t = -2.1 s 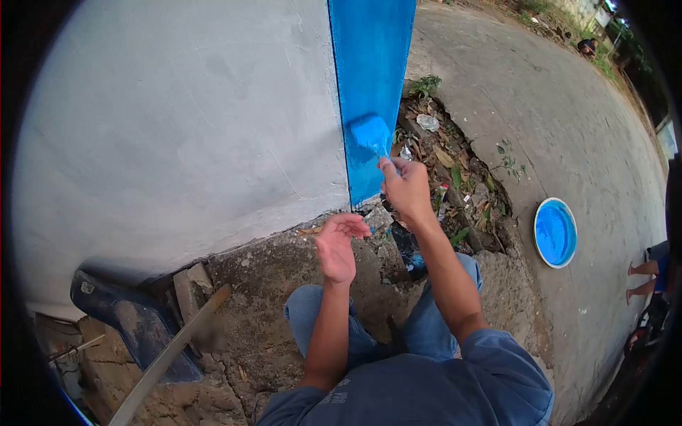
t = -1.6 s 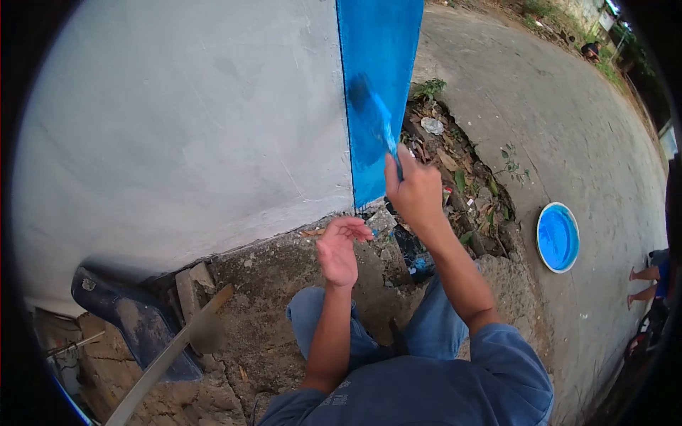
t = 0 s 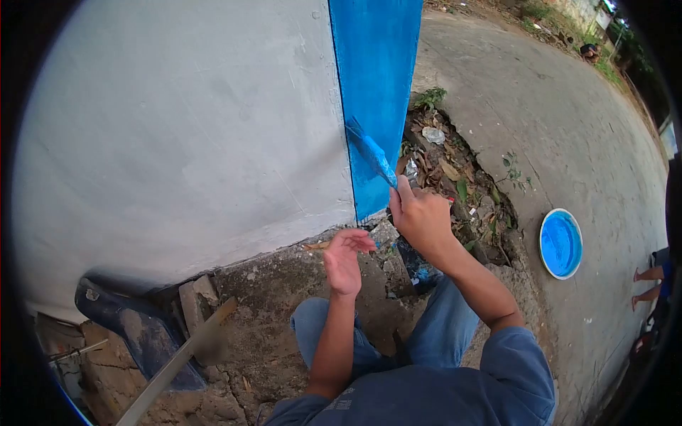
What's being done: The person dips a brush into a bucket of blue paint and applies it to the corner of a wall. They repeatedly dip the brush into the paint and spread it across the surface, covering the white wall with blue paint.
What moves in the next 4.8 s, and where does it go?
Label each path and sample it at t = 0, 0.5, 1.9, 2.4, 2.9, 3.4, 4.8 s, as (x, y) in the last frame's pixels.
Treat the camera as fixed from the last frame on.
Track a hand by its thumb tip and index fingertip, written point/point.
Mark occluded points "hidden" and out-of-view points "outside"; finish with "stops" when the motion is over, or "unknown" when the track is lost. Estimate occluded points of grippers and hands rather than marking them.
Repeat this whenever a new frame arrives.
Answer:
blue paintbrush: (375, 155) (381, 112) (399, 44) (384, 70) (389, 115) (393, 40) (390, 210)
left hand: (319, 254)/(363, 232) (320, 254)/(365, 233) (324, 250)/(369, 234) (319, 251)/(366, 234) (320, 255)/(368, 237) (319, 257)/(367, 238) (322, 260)/(377, 241)
right hand: (394, 191)/(406, 191) (408, 137)/(419, 140) (435, 73)/(450, 83) (410, 119)/(423, 114) (411, 145)/(423, 146) (428, 71)/(443, 85) (395, 220)/(393, 228)

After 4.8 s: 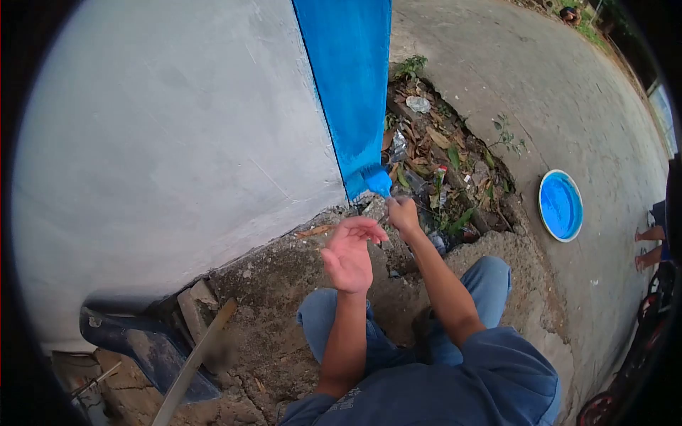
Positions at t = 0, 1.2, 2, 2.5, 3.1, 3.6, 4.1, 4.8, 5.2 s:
blue paintbrush: (382, 185) (377, 191) (368, 176) (365, 175) (373, 153) (381, 174) (401, 108) (381, 194) (389, 127)
left hand: (311, 254)/(371, 223) (456, 258)/(445, 241) (452, 215)/(445, 202) (447, 209)/(441, 200) (440, 234)/(440, 205) (446, 243)/(446, 212) (437, 247)/(444, 217) (441, 274)/(447, 232) (436, 283)/(444, 240)
right hand: (389, 196)/(388, 205) (380, 199)/(383, 207) (377, 195)/(376, 200) (374, 189)/(373, 199) (381, 176)/(376, 182) (388, 187)/(385, 197) (416, 138)/(404, 150) (386, 205)/(383, 212) (404, 151)/(394, 163)

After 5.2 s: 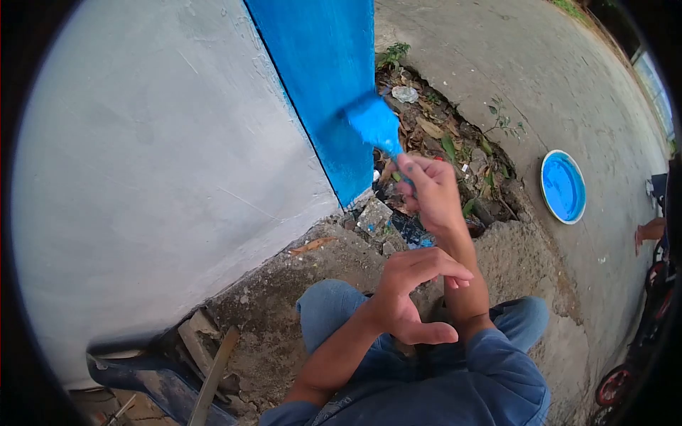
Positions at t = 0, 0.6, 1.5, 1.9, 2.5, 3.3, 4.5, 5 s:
blue paintbrush: (382, 130) (350, 180) (359, 140) (359, 165) (380, 162) (564, 212) (572, 196) (586, 200)
left hand: (460, 334)/(465, 275) (447, 357)/(457, 285) (445, 361)/(458, 288) (445, 356)/(456, 285) (449, 369)/(468, 292) (546, 232)/(525, 217) (528, 212)/(519, 222) (527, 206)/(519, 217)
right hand: (403, 159)/(391, 174) (363, 204)/(357, 213) (387, 172)/(371, 183) (373, 192)/(366, 198) (392, 179)/(392, 191) (572, 219)/(576, 224) (580, 195)/(578, 197) (588, 204)/(588, 210)

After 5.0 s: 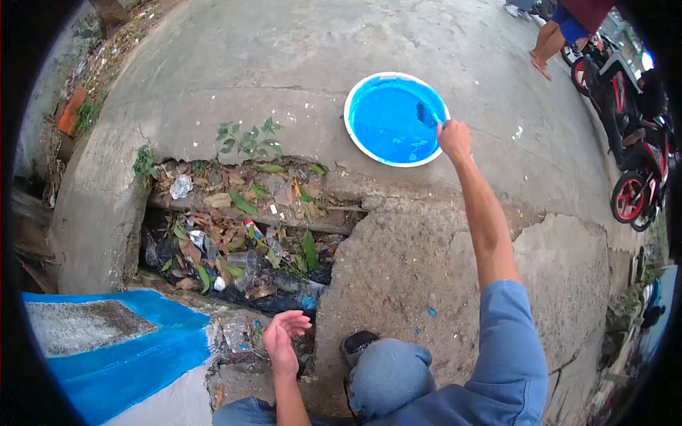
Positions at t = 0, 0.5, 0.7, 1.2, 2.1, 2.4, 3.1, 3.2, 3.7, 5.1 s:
blue paintbrush: (433, 120) (356, 144) (215, 268) (205, 305) (204, 366) (181, 378) (162, 393) (179, 384) (191, 376) (181, 388)
left hand: (276, 325)/(298, 314) outside/(214, 395) outside unknown
right hand: (439, 125)/(446, 130) (384, 166)/(382, 178) (262, 285)/(267, 292) (222, 318)/(231, 314) (214, 373)/(225, 372) (192, 386)/(204, 387) (181, 408)/(187, 406) (197, 396)/(203, 395) (203, 383)/(213, 384) (200, 402)/(207, 401)

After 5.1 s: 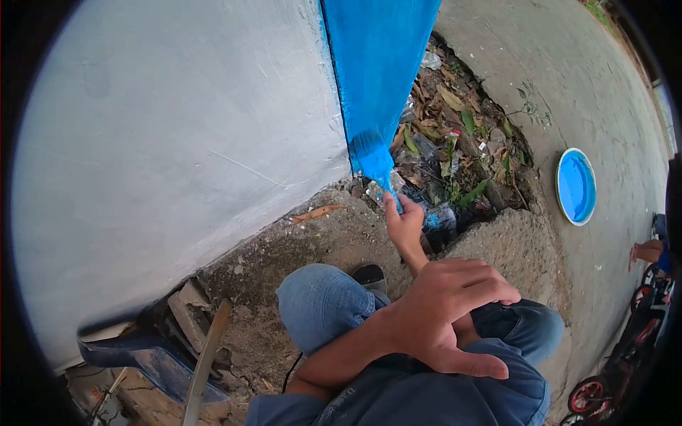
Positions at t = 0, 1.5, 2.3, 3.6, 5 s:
blue paintbrush: (377, 165) (383, 136) (402, 143) (404, 145) (381, 162)
left hand: (499, 374)/(514, 293) (489, 394)/(512, 309) (499, 385)/(522, 303) (393, 243)/(403, 250) (373, 239)/(387, 245)
right hand: (388, 196)/(386, 203) (396, 182)/(389, 180) (415, 165)/(408, 172) (417, 166)/(412, 180) (394, 182)/(388, 195)

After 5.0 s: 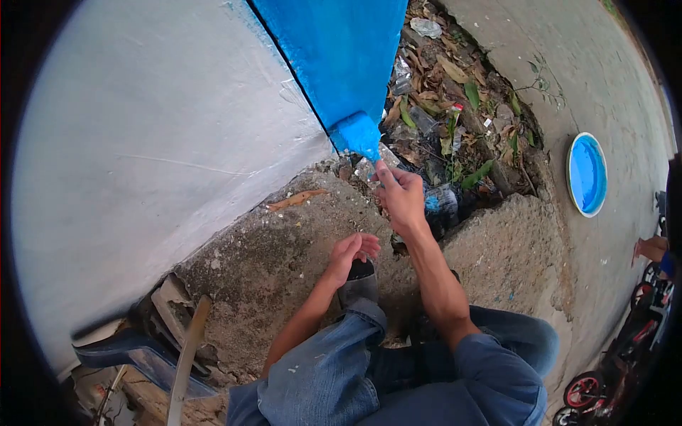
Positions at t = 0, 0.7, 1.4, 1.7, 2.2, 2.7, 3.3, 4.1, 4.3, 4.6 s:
blue paintbrush: (363, 140) (361, 163) (362, 142) (361, 150) (362, 169) (364, 145) (373, 152) (398, 125) (383, 137) (386, 150)
left hand: (356, 234)/(374, 239) (356, 235)/(374, 240) (356, 238)/(373, 242) (349, 231)/(368, 233) (336, 229)/(361, 232) stops
right hand: (380, 165)/(373, 181) (370, 185)/(373, 190) (377, 172)/(370, 184) (370, 187)/(367, 192) (371, 188)/(375, 193) (379, 173)/(373, 185) (383, 176)/(382, 183) (409, 158)/(399, 167) (393, 166)/(387, 173) (394, 171)/(393, 177)

